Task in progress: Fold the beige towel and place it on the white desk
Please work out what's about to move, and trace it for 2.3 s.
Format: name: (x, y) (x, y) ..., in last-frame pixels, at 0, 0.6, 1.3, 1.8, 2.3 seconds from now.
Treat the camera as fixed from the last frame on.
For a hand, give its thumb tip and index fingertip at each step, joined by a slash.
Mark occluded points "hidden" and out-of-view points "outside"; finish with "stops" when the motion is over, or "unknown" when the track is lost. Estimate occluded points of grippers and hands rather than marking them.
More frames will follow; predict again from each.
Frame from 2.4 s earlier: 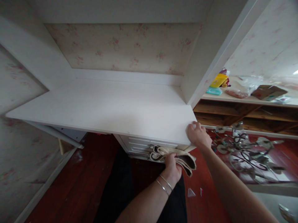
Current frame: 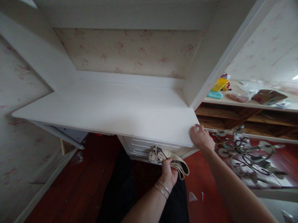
beige patterned towel: (168, 159) (140, 154) (133, 151) (129, 145) (78, 117)
left hand: (172, 158)/(171, 158) (145, 150)/(143, 148) (141, 148)/(136, 146) (134, 143)/(132, 138) (107, 124)/(104, 119)

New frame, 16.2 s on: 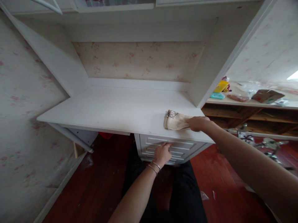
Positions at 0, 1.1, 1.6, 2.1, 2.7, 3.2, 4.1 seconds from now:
beige patterned towel: (181, 121) (187, 122) (162, 148) (156, 152) (162, 149) (160, 149) (178, 177)
white-fronted wooden drawer: (168, 143) (177, 182) (176, 188) (176, 180) (174, 179) (175, 181) (175, 184)
left hand: (168, 150)/(172, 145) outside outside (160, 210)/(163, 210) (158, 207)/(161, 207) unknown
right hand: (191, 126)/(185, 124) (191, 130)/(189, 126) (170, 157)/(157, 149) (153, 160)/(146, 148) (161, 154)/(150, 146) (160, 154)/(148, 146) (189, 188)/(177, 180)

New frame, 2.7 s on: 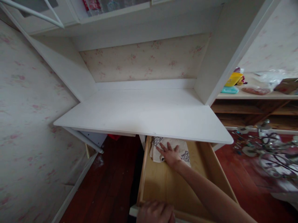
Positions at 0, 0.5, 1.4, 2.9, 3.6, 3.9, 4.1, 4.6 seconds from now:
beige patterned towel: (169, 151) (167, 150) (187, 180) (154, 180) (156, 155) (162, 162) (168, 163) (150, 149)
white-fronted wooden drawer: (183, 183) (183, 184) (183, 188) (181, 184) (179, 187) (182, 189) stops
right hand: (168, 156)/(156, 147) (167, 156)/(154, 148) (200, 193)/(186, 184) (147, 171)/(147, 172) (153, 150)/(152, 144) (162, 159)/(158, 154) (167, 164)/(160, 160) (156, 153)/(150, 151)

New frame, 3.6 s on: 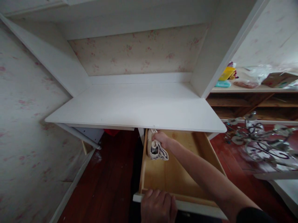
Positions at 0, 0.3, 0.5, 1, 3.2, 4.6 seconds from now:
beige patterned towel: (156, 147) (162, 152) (169, 152) (149, 141) hidden (205, 144)
left hand: (170, 195)/(170, 204) (171, 196)/(170, 204) (171, 196)/(171, 203) (171, 197)/(170, 205) (165, 198)/(170, 197) (169, 192)/(170, 200)
right hand: (153, 142)/(152, 137) (162, 149)/(158, 145) (167, 153)/(160, 150) (156, 145)/(150, 144) unknown

